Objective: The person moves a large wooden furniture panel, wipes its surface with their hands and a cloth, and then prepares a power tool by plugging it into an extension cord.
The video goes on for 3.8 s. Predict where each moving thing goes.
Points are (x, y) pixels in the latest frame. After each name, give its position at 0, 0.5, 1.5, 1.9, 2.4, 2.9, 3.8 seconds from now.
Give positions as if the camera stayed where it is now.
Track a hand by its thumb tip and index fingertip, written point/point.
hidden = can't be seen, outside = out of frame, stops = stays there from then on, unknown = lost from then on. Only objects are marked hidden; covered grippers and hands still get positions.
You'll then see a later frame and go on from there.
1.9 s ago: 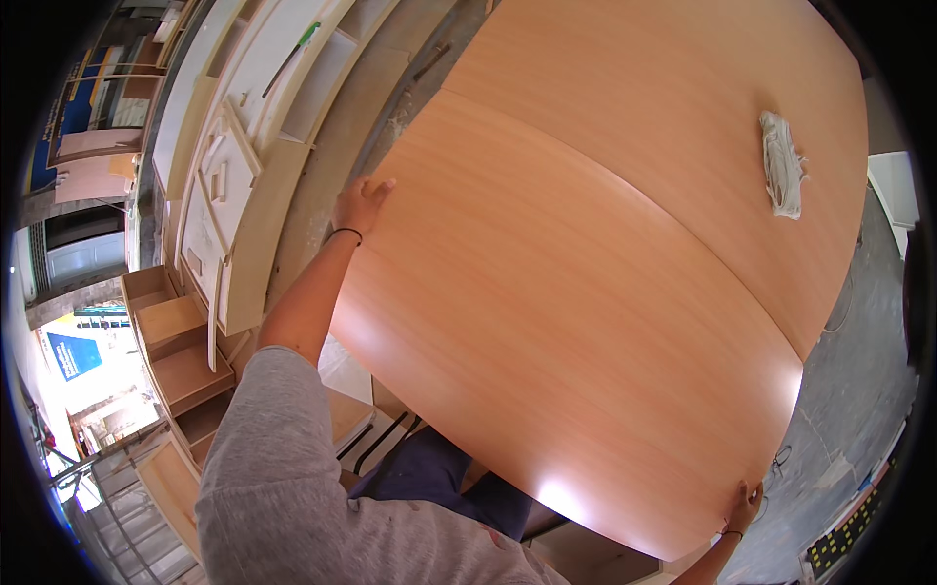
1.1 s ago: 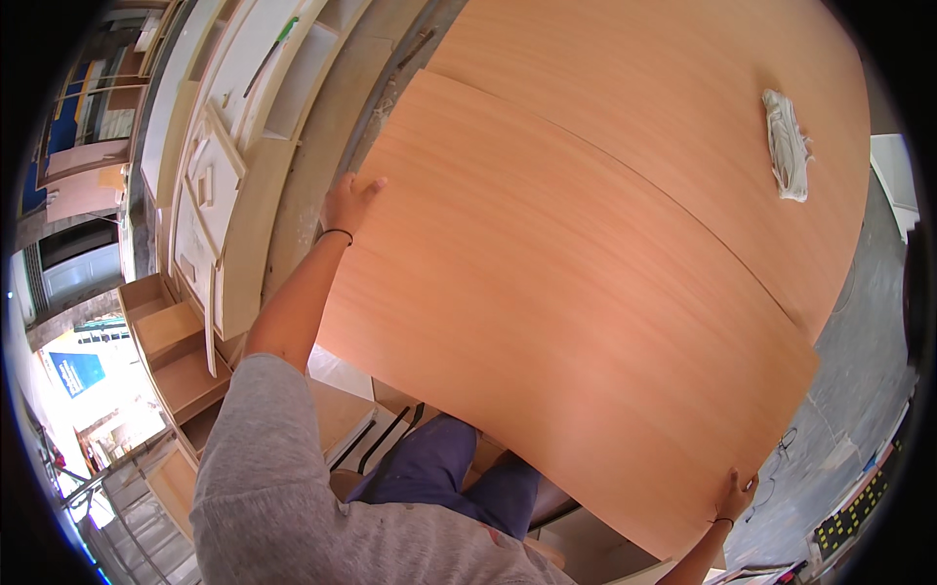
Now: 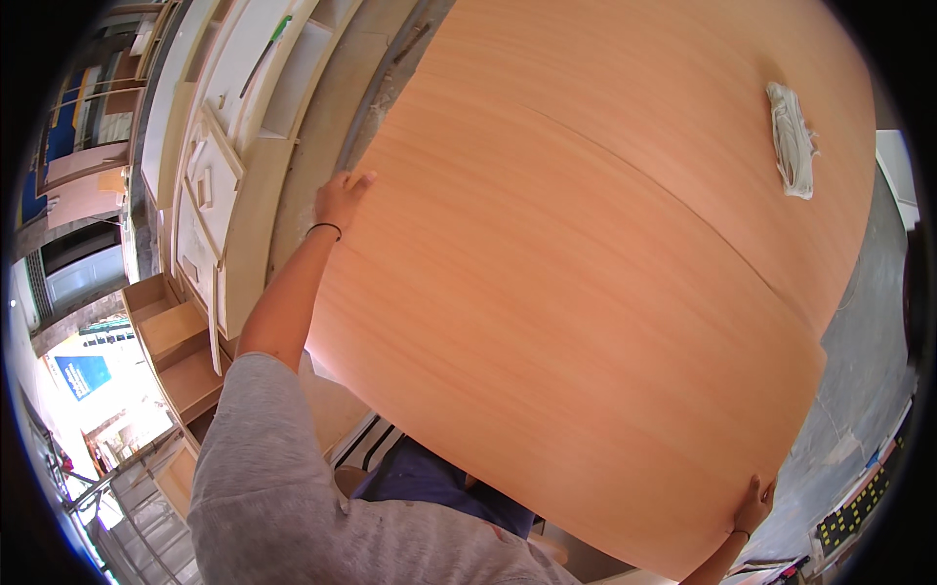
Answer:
wood-grain laminate panel: (564, 314) (561, 314) (601, 334) (593, 335) (588, 339) (605, 346) (576, 356)
left hand: (375, 175)/(348, 184) (369, 169)/(348, 175) (366, 169)/(350, 180) (361, 169)/(340, 181) (357, 168)/(335, 180) (350, 165)/(333, 176) (345, 168)/(328, 178)
right hand: (759, 477)/(771, 469) (760, 477)/(771, 469) (755, 487)/(766, 479) (740, 474)/(745, 474) (744, 472)/(752, 475) (749, 477)/(757, 481) (759, 500)/(764, 498)

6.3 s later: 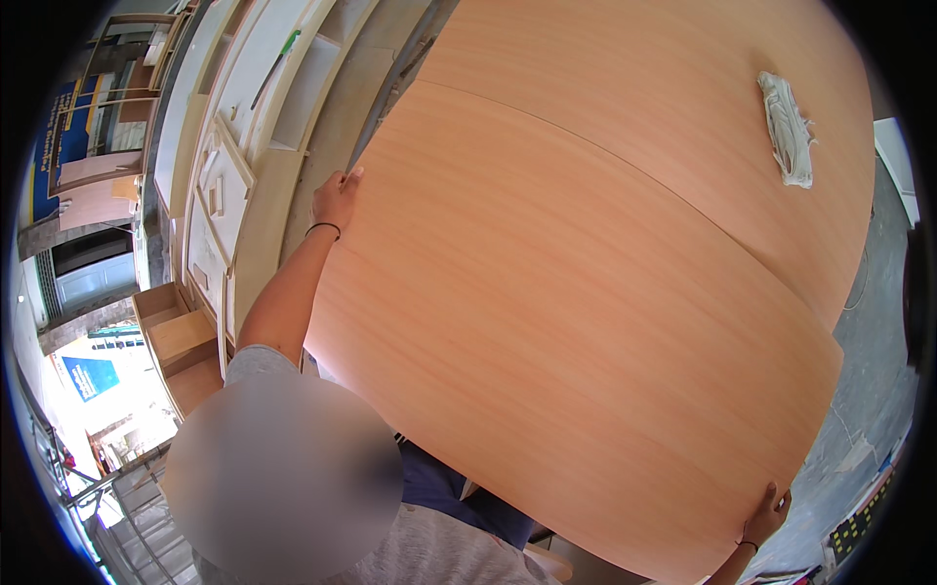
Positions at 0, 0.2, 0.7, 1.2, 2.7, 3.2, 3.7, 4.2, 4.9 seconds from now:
wood-grain laminate panel: (571, 314) (573, 316) (570, 319) (563, 322) (606, 349) (616, 352) (595, 344) (565, 343) (618, 353)
left hand: (363, 171)/(347, 185) (362, 171)/(347, 184) (360, 170)/(345, 182) (362, 171)/(348, 183) (352, 175)/(343, 180) (350, 165)/(338, 181) (341, 169)/(335, 175) (353, 178)/(342, 184) (356, 171)/(344, 184)
right hand: (775, 482)/(781, 483) (774, 486)/(779, 485) (775, 487)/(782, 485) (776, 481)/(782, 481) (764, 472)/(771, 474) (748, 468)/(756, 471) (749, 458)/(755, 460) (761, 463)/(767, 463) (756, 459)/(763, 464)

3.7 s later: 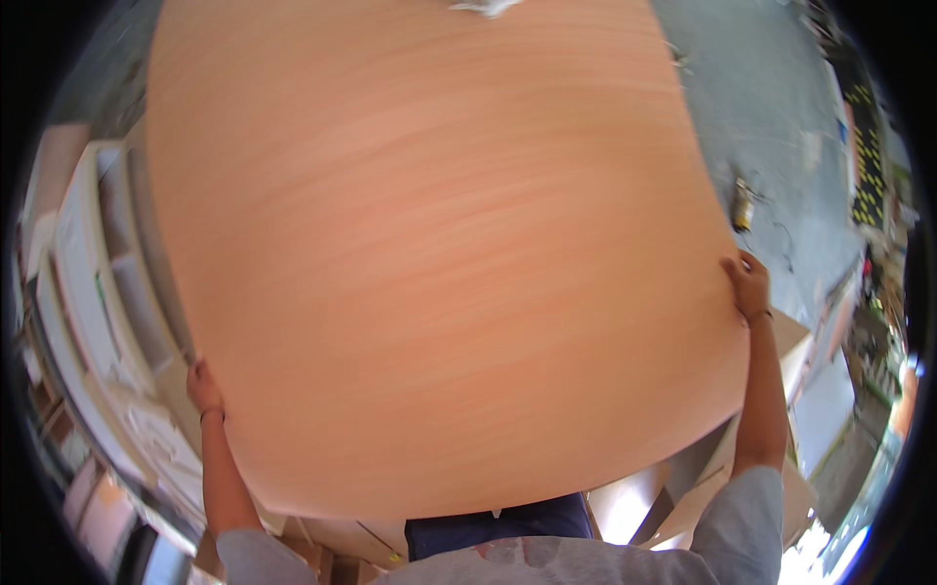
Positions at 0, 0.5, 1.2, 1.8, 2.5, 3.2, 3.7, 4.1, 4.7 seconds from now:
wood-grain laminate panel: (471, 314) (445, 338) (500, 300) (494, 301) (456, 315) (433, 307) (434, 300) (475, 290) (489, 277)
left hand: (200, 354)/(204, 358) (213, 352)/(213, 361) (211, 344)/(215, 357) (208, 344)/(212, 356) (217, 343)/(218, 358) (223, 335)/(228, 359) (224, 285)/(199, 295) (389, 176)/(342, 149) (588, 157)/(566, 108)
right hand: (723, 260)/(731, 255) (738, 253)/(744, 246) (730, 255)/(742, 251) (725, 257)/(737, 252) (726, 258)/(731, 255) (726, 253)/(728, 252) (727, 253)/(729, 248) (723, 259)/(725, 255) (708, 262)/(712, 252)

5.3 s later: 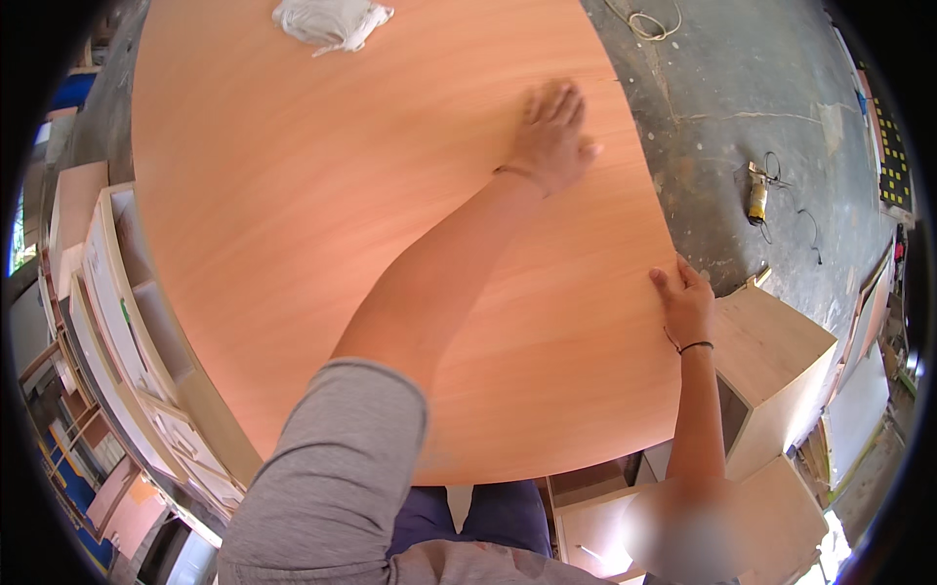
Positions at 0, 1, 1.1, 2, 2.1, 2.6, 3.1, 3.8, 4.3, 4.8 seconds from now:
wood-grain laminate panel: (439, 278) (440, 317) (440, 315) (458, 286) (462, 299) (445, 336) (462, 343) (435, 294) stops
left hand: (595, 146)/(576, 97) (428, 226)/(386, 191) (379, 239)/(338, 211) (201, 283)/(183, 290) (213, 303)/(195, 308) (257, 420)/(265, 426) (279, 443)/(285, 450) (289, 450)/(286, 459) (344, 286)/(292, 262) unknown
right hand: (655, 270)/(672, 255) (666, 255)/(683, 245) (673, 251)/(689, 243) (697, 245)/(706, 237) (699, 247)/(708, 238) (700, 237)/(710, 229) (700, 233)/(713, 225) (689, 251)/(705, 239) (655, 261)/(682, 247) (488, 175)/(512, 120)

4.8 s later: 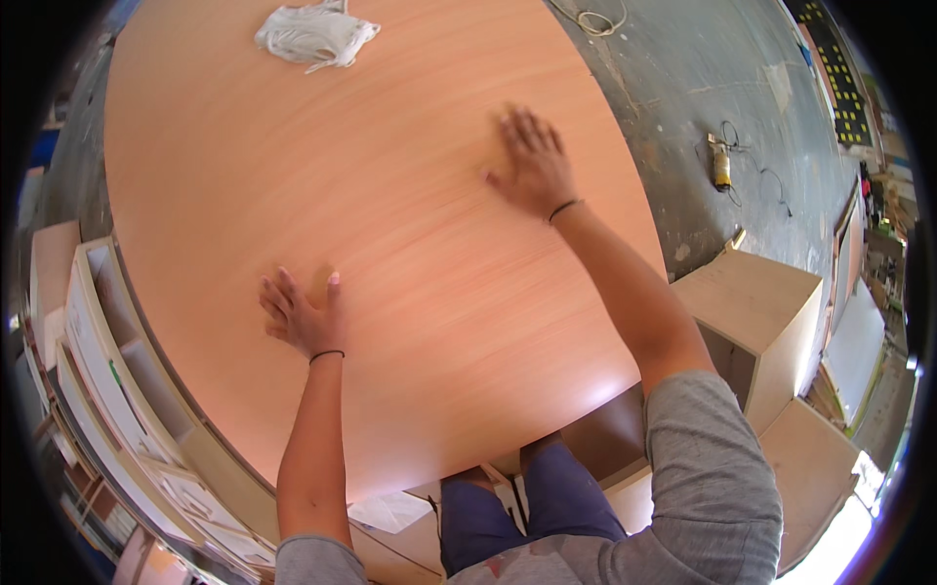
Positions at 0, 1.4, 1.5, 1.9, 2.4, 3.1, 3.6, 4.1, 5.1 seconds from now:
right hand: (486, 177)/(502, 123) (591, 318)/(630, 313) (552, 346)/(595, 324) (506, 374)/(543, 347) (462, 376)/(479, 337) (313, 221)/(332, 162) (520, 191)/(559, 158) unknown

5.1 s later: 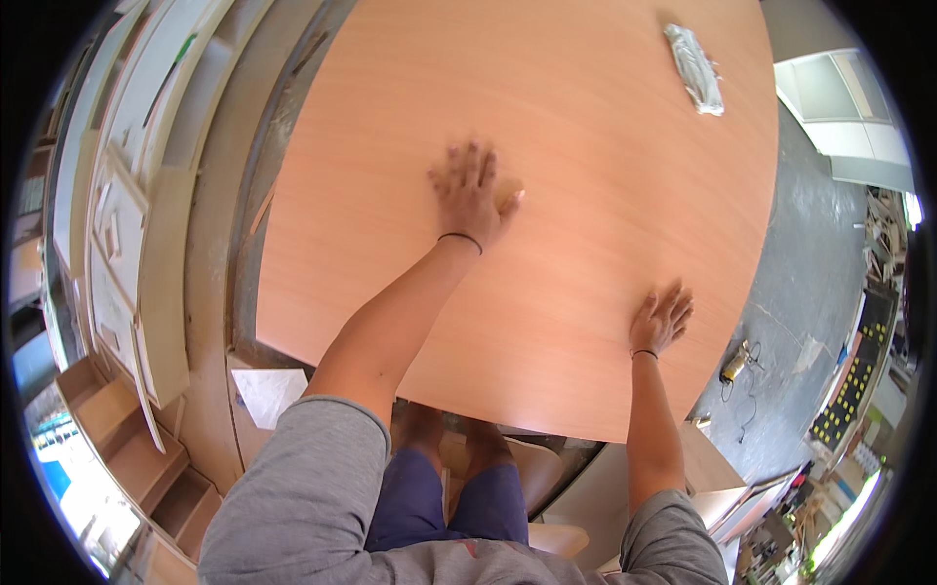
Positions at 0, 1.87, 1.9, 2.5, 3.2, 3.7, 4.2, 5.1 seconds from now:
white cloth: (694, 69) (639, 348) (646, 334) (640, 363) (718, 245) (664, 370) (625, 412) (551, 392)
left hand: (512, 201)/(489, 155) (526, 188)/(497, 141) (525, 188)/(496, 141) unknown
right hand: (651, 292)/(682, 283) (641, 379)/(650, 357) (649, 366)/(658, 344) (644, 389)/(654, 366) (724, 271)/(730, 248) (662, 398)/(673, 376) (620, 440)/(633, 422) (541, 424)/(556, 406)

